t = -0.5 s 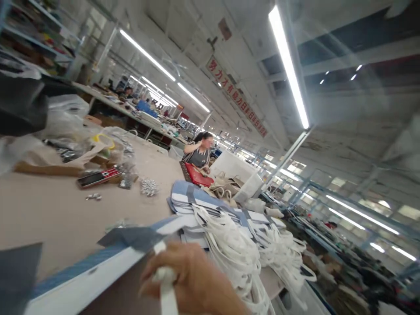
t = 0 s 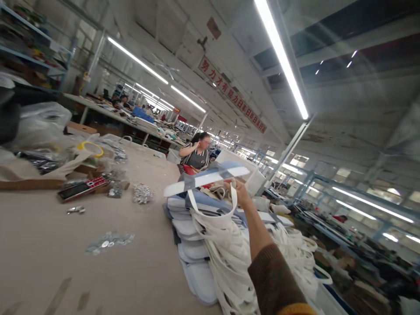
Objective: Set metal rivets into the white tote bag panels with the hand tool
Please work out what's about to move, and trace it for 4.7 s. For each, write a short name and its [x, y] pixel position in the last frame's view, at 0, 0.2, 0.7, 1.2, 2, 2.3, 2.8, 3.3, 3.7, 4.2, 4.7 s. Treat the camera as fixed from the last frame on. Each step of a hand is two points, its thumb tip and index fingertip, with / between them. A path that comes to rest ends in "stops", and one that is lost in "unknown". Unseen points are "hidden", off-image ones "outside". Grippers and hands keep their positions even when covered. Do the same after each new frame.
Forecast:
cream-handled hand tool: [157, 267] [162, 262] [173, 252] [158, 267] hidden hidden [165, 286] stops
white and navy tote bag panel: [207, 178] [206, 195] [190, 214] stops
right hand: [221, 183]/[222, 186] [226, 205]/[226, 204] [169, 254]/[172, 240] [155, 267]/[160, 258] unknown

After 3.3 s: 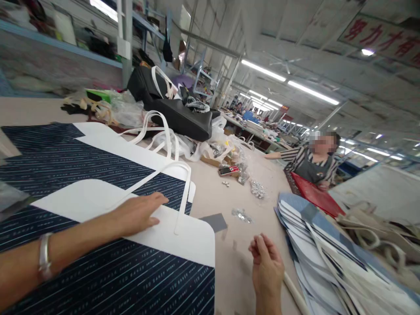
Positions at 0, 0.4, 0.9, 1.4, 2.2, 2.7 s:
white and navy tote bag panel: [112, 249] [123, 262] [135, 307] outside outside outside
silver metal rivet: hidden [225, 250] [188, 288] [187, 294] stops
left hand: [154, 221]/[167, 205] [139, 222]/[146, 208] [183, 237]/[177, 234] [189, 248]/[179, 248] [193, 261]/[187, 264] [194, 261]/[189, 267]
right hand: [258, 236]/[259, 237] [226, 248]/[225, 249] [188, 289]/[184, 290] [191, 294]/[186, 298] [189, 293]/[192, 301] [190, 289]/[192, 301]

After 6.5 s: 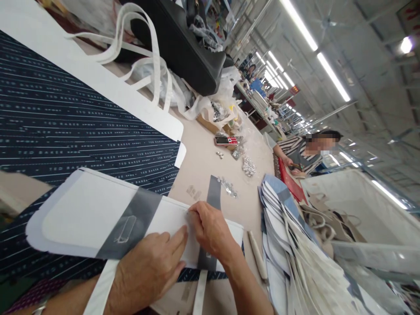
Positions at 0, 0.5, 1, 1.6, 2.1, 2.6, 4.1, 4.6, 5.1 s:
cream-handled hand tool: [257, 255] [257, 255] [257, 255] [257, 255] [257, 255] [257, 255] [212, 212] [207, 209] [212, 209]
left hand: [182, 258]/[187, 240] [182, 259]/[188, 242] [182, 260]/[187, 241] [182, 258]/[187, 241] [172, 281]/[182, 277] unknown
right hand: [193, 213]/[187, 216] [190, 217]/[186, 211] [190, 208]/[188, 214] [190, 209]/[187, 212] [188, 210]/[182, 212] [189, 213]/[183, 207] [235, 198]/[228, 207] [233, 195]/[225, 201] [235, 193]/[226, 198]

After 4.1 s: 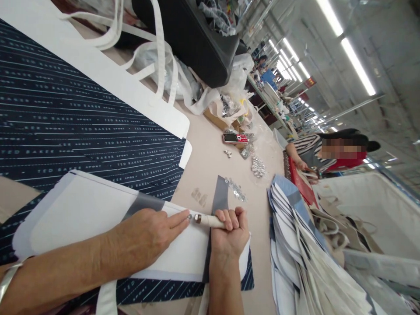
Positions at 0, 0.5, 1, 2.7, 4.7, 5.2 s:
cream-handled hand tool: [220, 222] [215, 221] [221, 223] [194, 197] hidden hidden
white and navy tote bag panel: [135, 236] [135, 228] [143, 236] [128, 232] [339, 185] [384, 291]
left hand: [162, 229]/[187, 222] [161, 235]/[188, 224] [165, 229]/[186, 225] [168, 233]/[176, 235] unknown
right hand: [245, 205]/[237, 215] [244, 203]/[235, 209] [248, 203]/[237, 209] [180, 178]/[173, 191] outside outside

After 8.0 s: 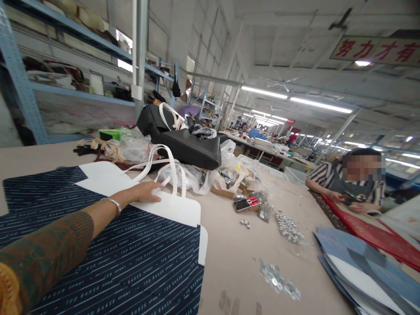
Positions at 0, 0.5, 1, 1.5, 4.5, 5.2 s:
white and navy tote bag panel: [115, 236] [114, 235] outside outside hidden outside
small flat metal washer: hidden hidden hidden hidden [259, 259] [254, 273]
left hand: [161, 198]/[163, 190] [163, 194]/[156, 194] [218, 284]/[206, 283] outside unknown

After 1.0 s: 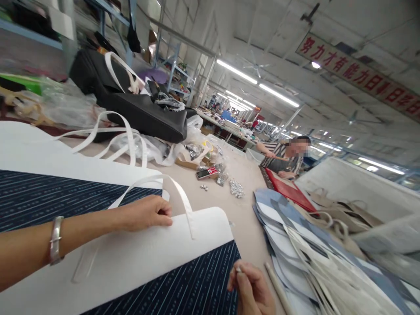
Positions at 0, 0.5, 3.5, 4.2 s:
white and navy tote bag panel: [125, 284] outside hidden [127, 293]
silver metal rivet: [238, 271] outside hidden hidden
small flat metal washer: hidden hidden [209, 210] [204, 219]
left hand: [170, 223]/[160, 225] [175, 266]/[169, 259] unknown
right hand: [241, 274]/[240, 270] outside [212, 214]/[208, 213] [205, 217]/[201, 222]

